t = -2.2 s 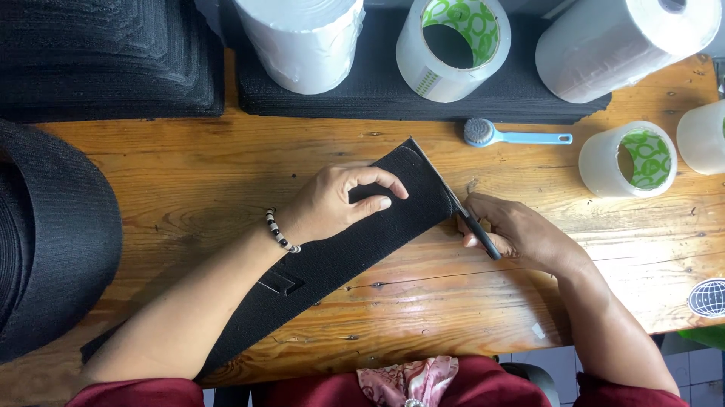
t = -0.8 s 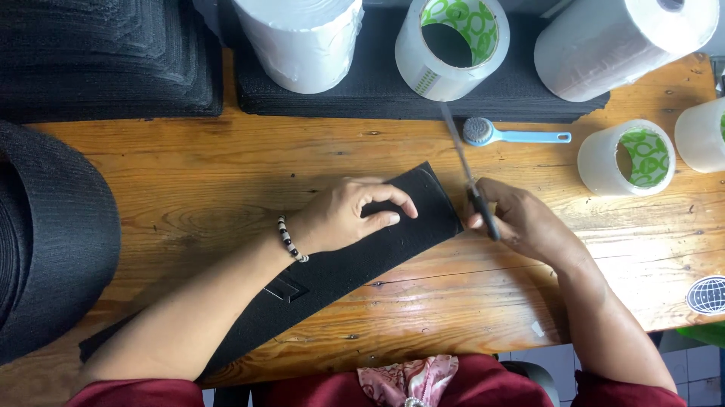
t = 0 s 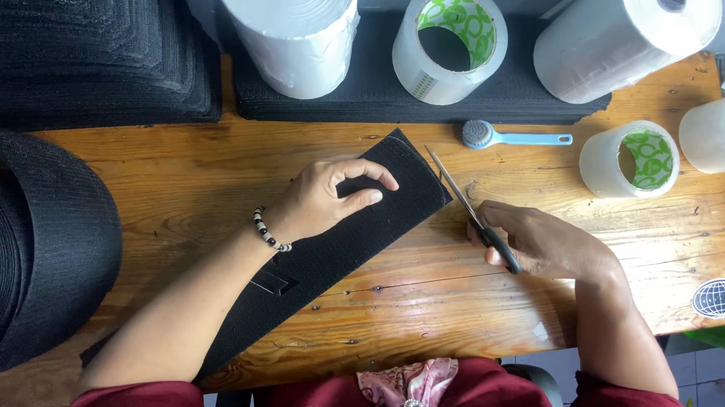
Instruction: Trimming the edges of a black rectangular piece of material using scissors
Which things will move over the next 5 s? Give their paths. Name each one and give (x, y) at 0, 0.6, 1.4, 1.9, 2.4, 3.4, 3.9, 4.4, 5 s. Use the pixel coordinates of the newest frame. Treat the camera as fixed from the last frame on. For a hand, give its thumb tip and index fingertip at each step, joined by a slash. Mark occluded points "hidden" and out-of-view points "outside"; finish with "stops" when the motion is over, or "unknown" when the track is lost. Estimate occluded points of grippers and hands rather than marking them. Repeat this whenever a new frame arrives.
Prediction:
right hand: (483, 257)/(482, 248) (477, 260)/(481, 255) (481, 260)/(485, 253) (476, 258)/(483, 255) (484, 250)/(487, 257) (478, 245)/(484, 252) (464, 257)/(475, 245) stops

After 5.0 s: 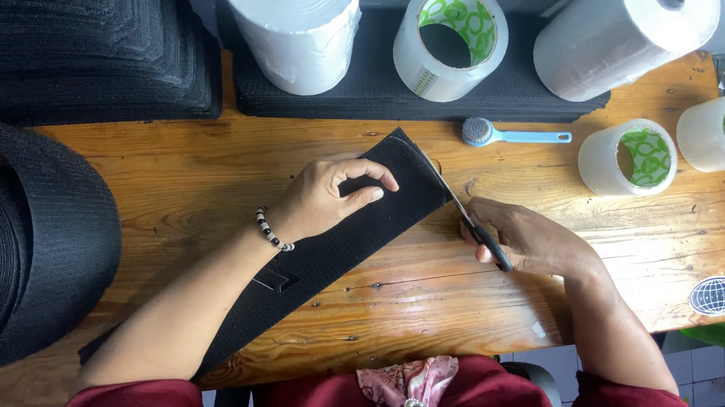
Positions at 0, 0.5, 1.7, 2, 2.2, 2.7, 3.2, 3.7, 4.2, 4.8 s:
right hand: (467, 255)/(475, 243) (465, 256)/(478, 246) (463, 253)/(472, 241) (463, 253)/(473, 238) (461, 252)/(474, 240) (457, 253)/(467, 238) (456, 253)/(472, 233) (450, 256)/(471, 231) (452, 250)/(470, 228) (447, 253)/(469, 220)

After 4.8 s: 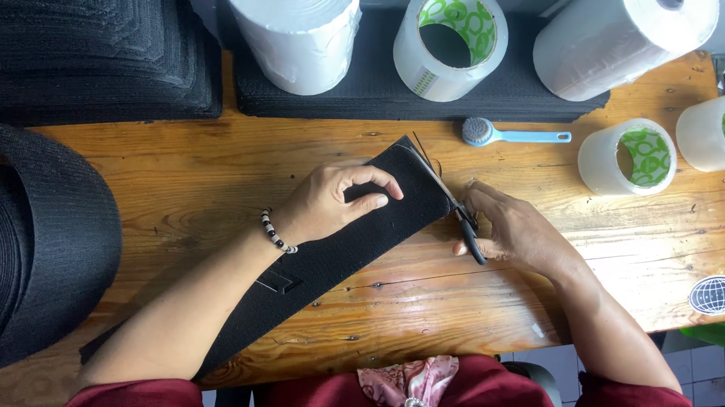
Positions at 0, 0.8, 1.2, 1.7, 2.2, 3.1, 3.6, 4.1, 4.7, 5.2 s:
left hand: (384, 199)/(397, 195) (388, 199)/(397, 196) (386, 199)/(396, 201) (391, 202)/(403, 204) (391, 201)/(404, 199) (375, 179)/(388, 175) stops

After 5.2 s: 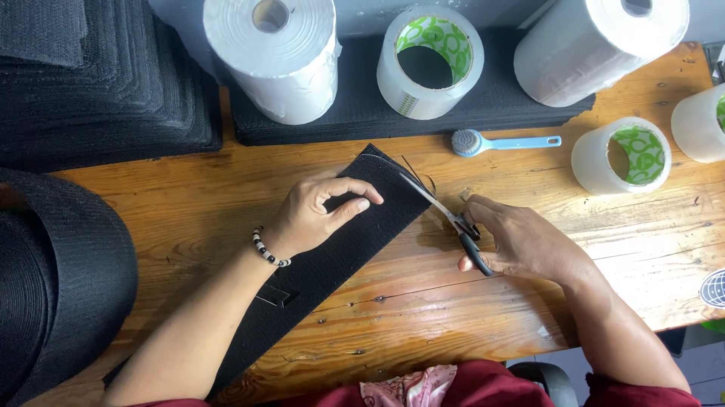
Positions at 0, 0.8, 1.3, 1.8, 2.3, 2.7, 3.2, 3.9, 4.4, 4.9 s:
left hand: (367, 200)/(378, 197) (368, 200)/(379, 199) (367, 200)/(378, 199) (367, 200)/(378, 199) (368, 203)/(379, 201) (372, 205)/(383, 205) (371, 204)/(383, 205) stops

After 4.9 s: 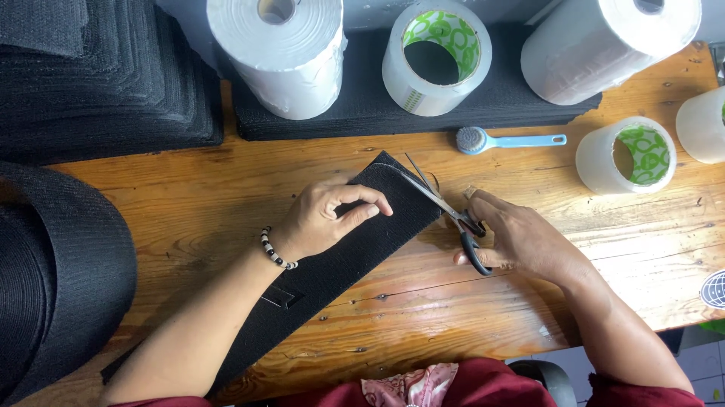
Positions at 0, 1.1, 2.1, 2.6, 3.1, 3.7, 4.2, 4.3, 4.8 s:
left hand: (376, 205)/(389, 208) (382, 213)/(394, 216) (382, 214)/(394, 217) (384, 218)/(396, 221) (384, 219)/(396, 222) (385, 219)/(397, 222) (388, 222)/(400, 223) (389, 221)/(401, 223) (389, 220)/(405, 215)

